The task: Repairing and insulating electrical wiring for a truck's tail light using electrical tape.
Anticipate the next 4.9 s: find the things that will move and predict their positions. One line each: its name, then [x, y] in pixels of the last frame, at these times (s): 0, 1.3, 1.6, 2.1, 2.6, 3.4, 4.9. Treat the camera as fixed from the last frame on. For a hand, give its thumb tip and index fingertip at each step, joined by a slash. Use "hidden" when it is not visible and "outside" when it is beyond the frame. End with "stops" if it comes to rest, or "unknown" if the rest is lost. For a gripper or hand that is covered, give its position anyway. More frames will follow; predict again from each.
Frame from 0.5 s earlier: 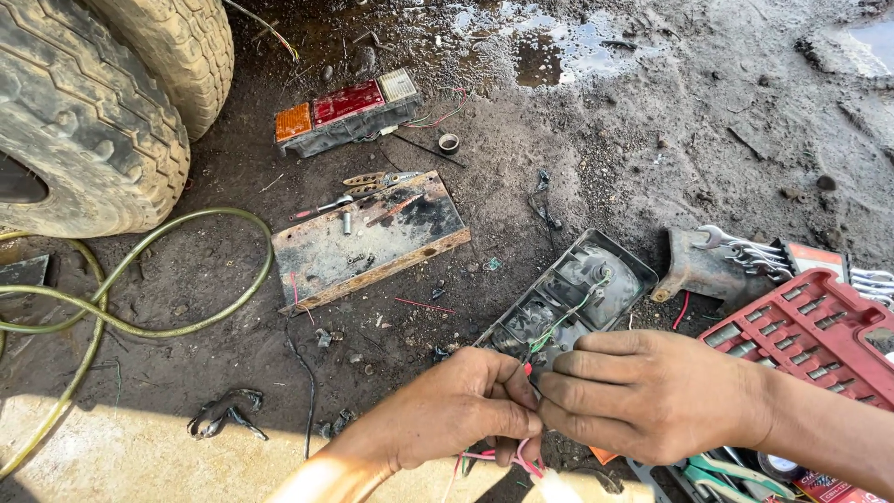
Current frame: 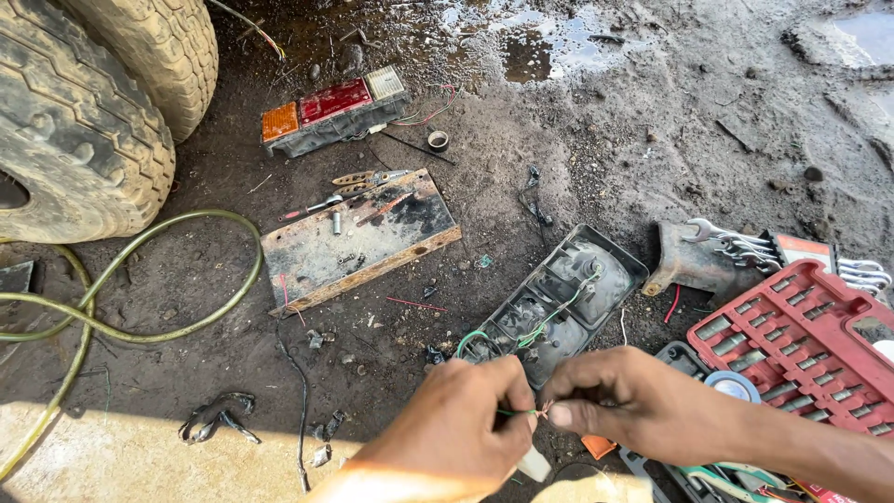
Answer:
colored wire harness with white connector: [528, 426] [531, 448] [542, 431] [550, 445] [549, 437] [538, 441] [554, 397]
green-handled cutting pliers: [729, 482] [729, 482] hidden hidden hidden hidden [625, 460]
left hand: [529, 424]/[519, 416] [536, 437]/[530, 427] [546, 440]/[536, 433] [552, 434]/[544, 431] [559, 439]/[547, 435] [543, 433]/[539, 426] [578, 427]/[575, 417]
right hand: [558, 430]/[551, 404] [605, 462]/[558, 413] [574, 443]/[573, 422] [601, 442]/[580, 392] [593, 450]/[582, 424] [609, 449]/[575, 401] [626, 491]/[617, 421]

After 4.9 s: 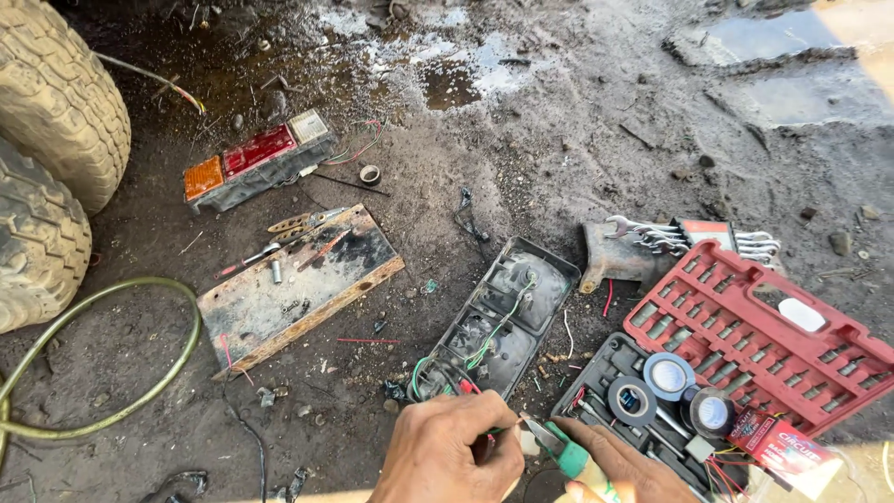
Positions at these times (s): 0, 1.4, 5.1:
colored wire harness with white connector: [482, 412] [510, 420] hidden
green-handled cutting pliers: [570, 456] [590, 476] hidden
right hand: [574, 486]/[558, 419] [612, 482]/[601, 457] [515, 350]/[499, 338]

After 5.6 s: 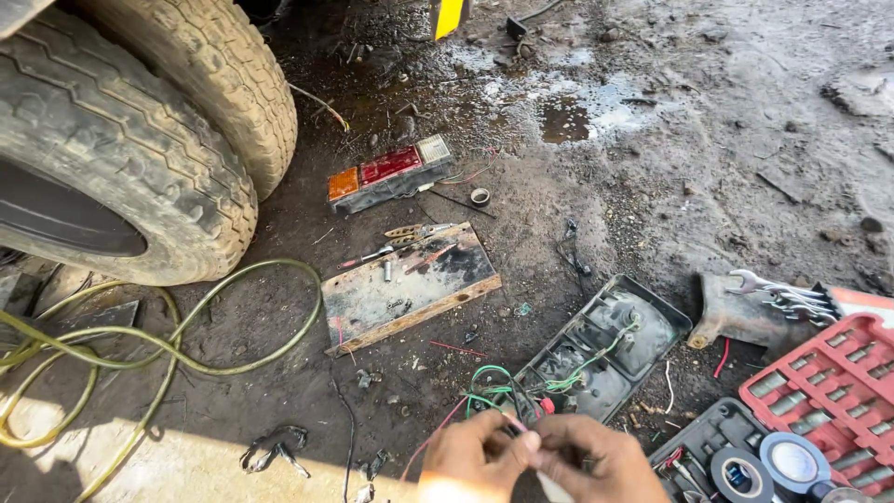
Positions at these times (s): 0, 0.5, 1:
colored wire harness with white connector: [510, 419] [480, 484] [466, 440]
left hand: [525, 444]/[519, 432] outside [443, 459]/[458, 441]
right hand: [534, 457]/[532, 432] [514, 475]/[498, 446] [498, 448]/[486, 394]

